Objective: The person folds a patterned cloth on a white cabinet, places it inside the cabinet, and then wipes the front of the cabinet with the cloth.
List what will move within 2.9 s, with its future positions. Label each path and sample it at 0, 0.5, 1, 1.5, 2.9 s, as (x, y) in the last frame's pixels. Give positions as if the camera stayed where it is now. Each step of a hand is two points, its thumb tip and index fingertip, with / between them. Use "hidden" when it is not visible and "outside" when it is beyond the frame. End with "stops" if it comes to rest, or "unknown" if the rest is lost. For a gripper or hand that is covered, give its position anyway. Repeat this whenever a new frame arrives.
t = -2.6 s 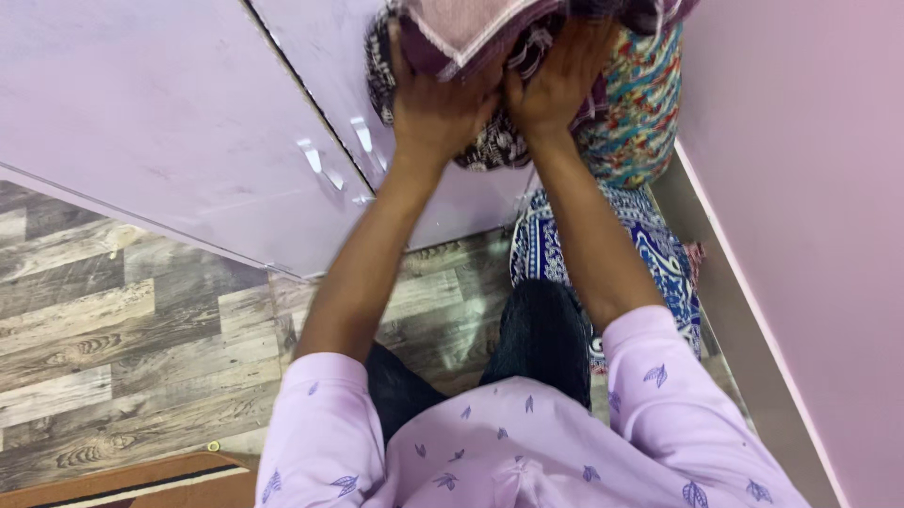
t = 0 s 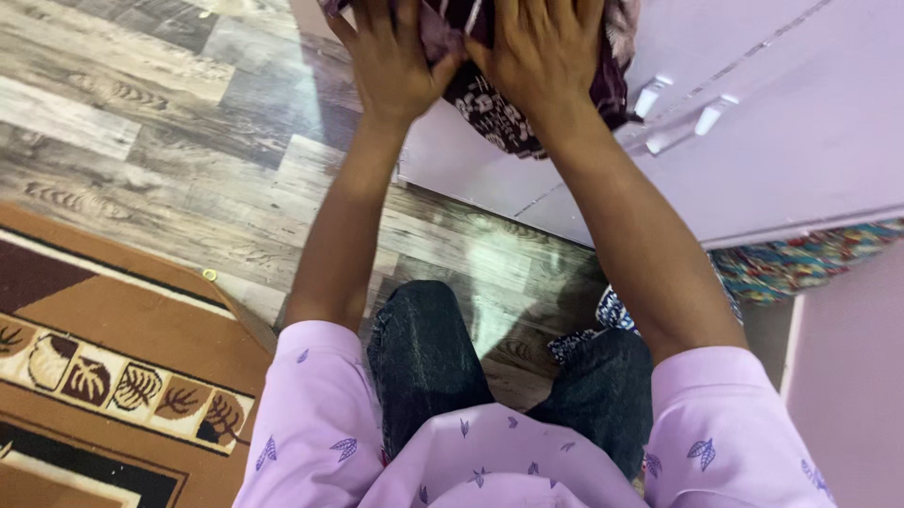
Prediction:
dark purple patterned cloth: (487, 63) (388, 103) (389, 190) (481, 208) (559, 206)
left hand: (464, 44)/outside (396, 139)/(342, 92) (399, 205)/(369, 172) (479, 231)/(455, 206) (503, 216)/(504, 205)
right hand: (476, 39)/outside (390, 127)/(394, 83) (396, 203)/(380, 179) (483, 224)/(508, 201) (582, 208)/(594, 220)

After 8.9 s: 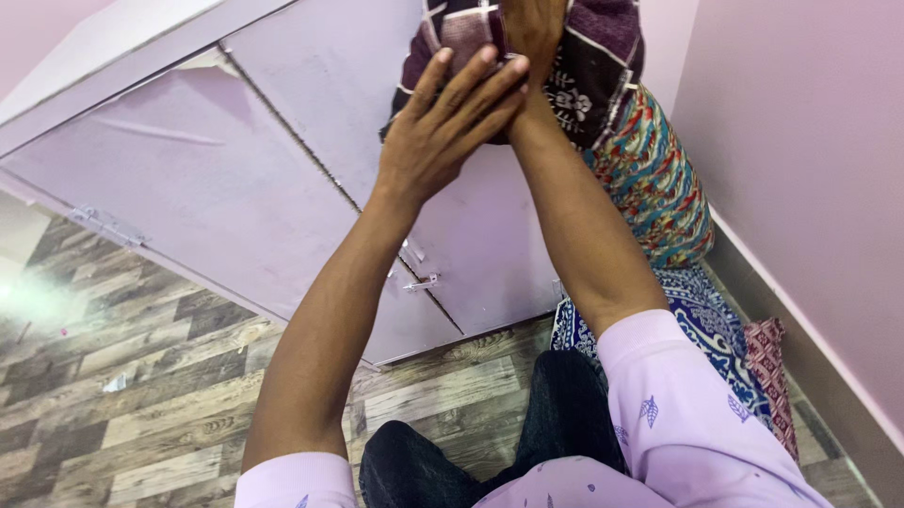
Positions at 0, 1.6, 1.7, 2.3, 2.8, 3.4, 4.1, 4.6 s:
dark purple patterned cloth: (530, 63) (498, 111) (489, 96) (397, 137) (386, 164) (319, 128) (320, 126) (285, 238)
left hand: (474, 115)/(516, 78) (416, 116)/(399, 66) (402, 103)/(380, 54) (326, 198)/(266, 156) (344, 211)/(301, 178) (274, 202)/(256, 158) (247, 159)/(252, 100) (224, 230)/(247, 189)
right hand: (461, 22)/outside (444, 104)/(444, 66) (435, 102)/(434, 60) (356, 177)/(357, 117) (343, 176)/(364, 114) (325, 176)/(341, 111) (301, 151)/(326, 96) (295, 220)/(317, 169)

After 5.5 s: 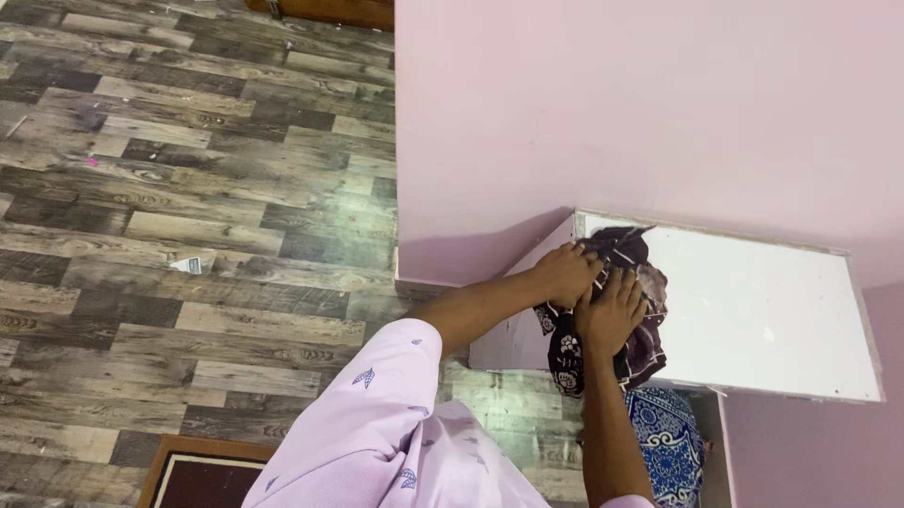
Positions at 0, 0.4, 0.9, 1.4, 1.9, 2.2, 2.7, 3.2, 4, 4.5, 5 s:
dark purple patterned cloth: (607, 308) (611, 313) (635, 312) (638, 328) (657, 333) (667, 337) (667, 334) (670, 358) (692, 395) (677, 368) (635, 390)
left hand: (577, 300)/(596, 263) (574, 295)/(598, 265) (588, 312)/(616, 290) (590, 327)/(621, 299) (623, 353)/(649, 312) (635, 359)/(650, 315) (639, 366)/(651, 319) (628, 358)/(655, 335) (630, 382)/(667, 371) (645, 379)/(654, 330) (602, 405)/(613, 370)
right hand: (587, 284)/(618, 268) (592, 285)/(627, 278) (596, 311)/(643, 306) (597, 318)/(640, 305) (606, 336)/(656, 311) (619, 341)/(671, 310) (612, 345)/(666, 301) (622, 360)/(681, 338) (678, 392)/(720, 388) (651, 385)/(672, 360) (631, 421)/(652, 400)

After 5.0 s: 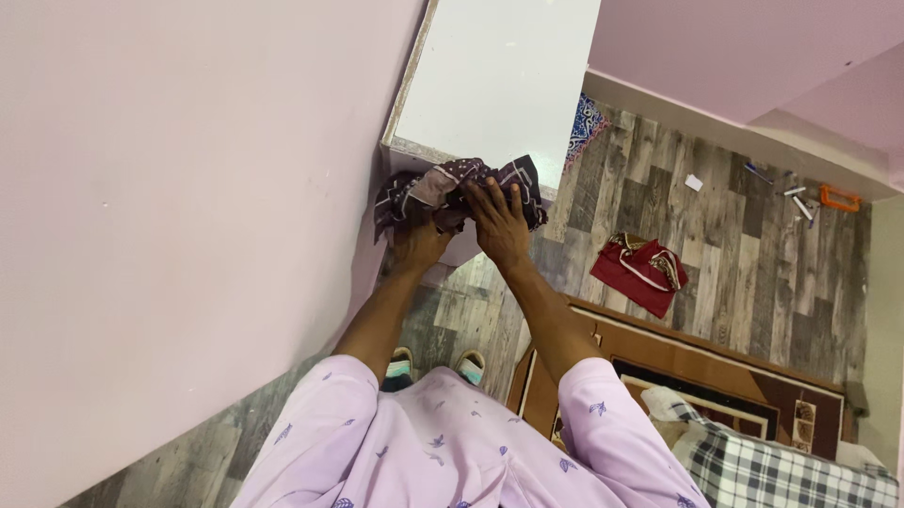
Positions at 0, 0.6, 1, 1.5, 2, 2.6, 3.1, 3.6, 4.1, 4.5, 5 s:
dark purple patterned cloth: (455, 195) (472, 145) (470, 138) (462, 125) (454, 63) (446, 27) (451, 92) (434, 168) (414, 188) (408, 197) (413, 211)
left hand: (458, 231)/(432, 202) (495, 160)/(462, 110) (497, 145)/(467, 94) (491, 125)/(454, 78) (480, 58)/(447, 14) (470, 11)/outside (475, 93)/(465, 54) (462, 164)/(444, 131) (444, 214)/(422, 177) (416, 244)/(419, 185) (409, 255)/(419, 182)
right hand: (479, 213)/(467, 187) (490, 168)/(505, 132) (487, 159)/(506, 121) (481, 137)/(494, 95) (474, 70)/(484, 29) (465, 22)/outside (474, 100)/(492, 71) (458, 178)/(476, 144) (433, 236)/(459, 193) (427, 242)/(454, 197) (427, 253)/(448, 199)

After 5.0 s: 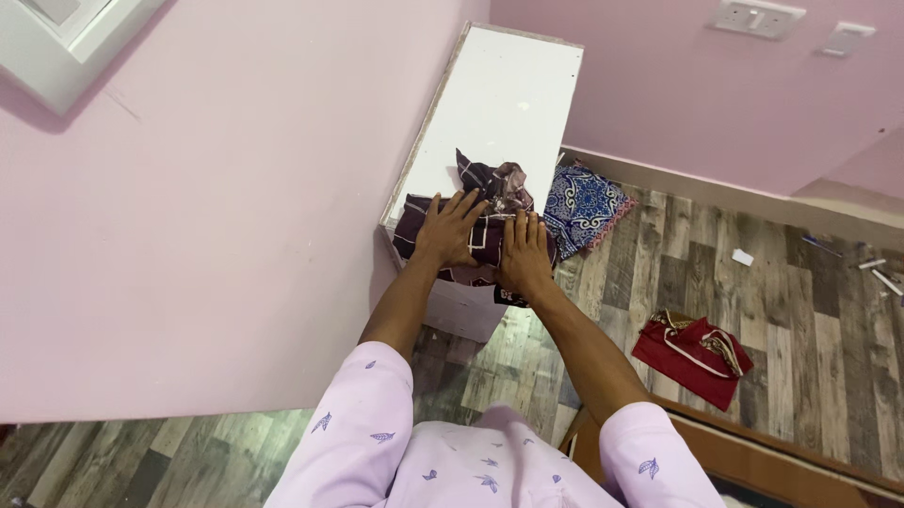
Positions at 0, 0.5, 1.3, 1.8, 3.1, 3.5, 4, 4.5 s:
dark purple patterned cloth: (480, 229) (465, 244) (458, 230) (460, 220) (540, 103) (553, 93) (543, 103) (535, 111)
left hand: (478, 270)/(485, 200) (473, 278)/(458, 208) (460, 263)/(454, 196) (451, 215)/(456, 185) (545, 106)/(539, 70) (555, 90)/(554, 64) unknown
right hand: (495, 269)/(513, 216) (473, 282)/(470, 216) (459, 265)/(458, 199) (458, 254)/(461, 193) unknown

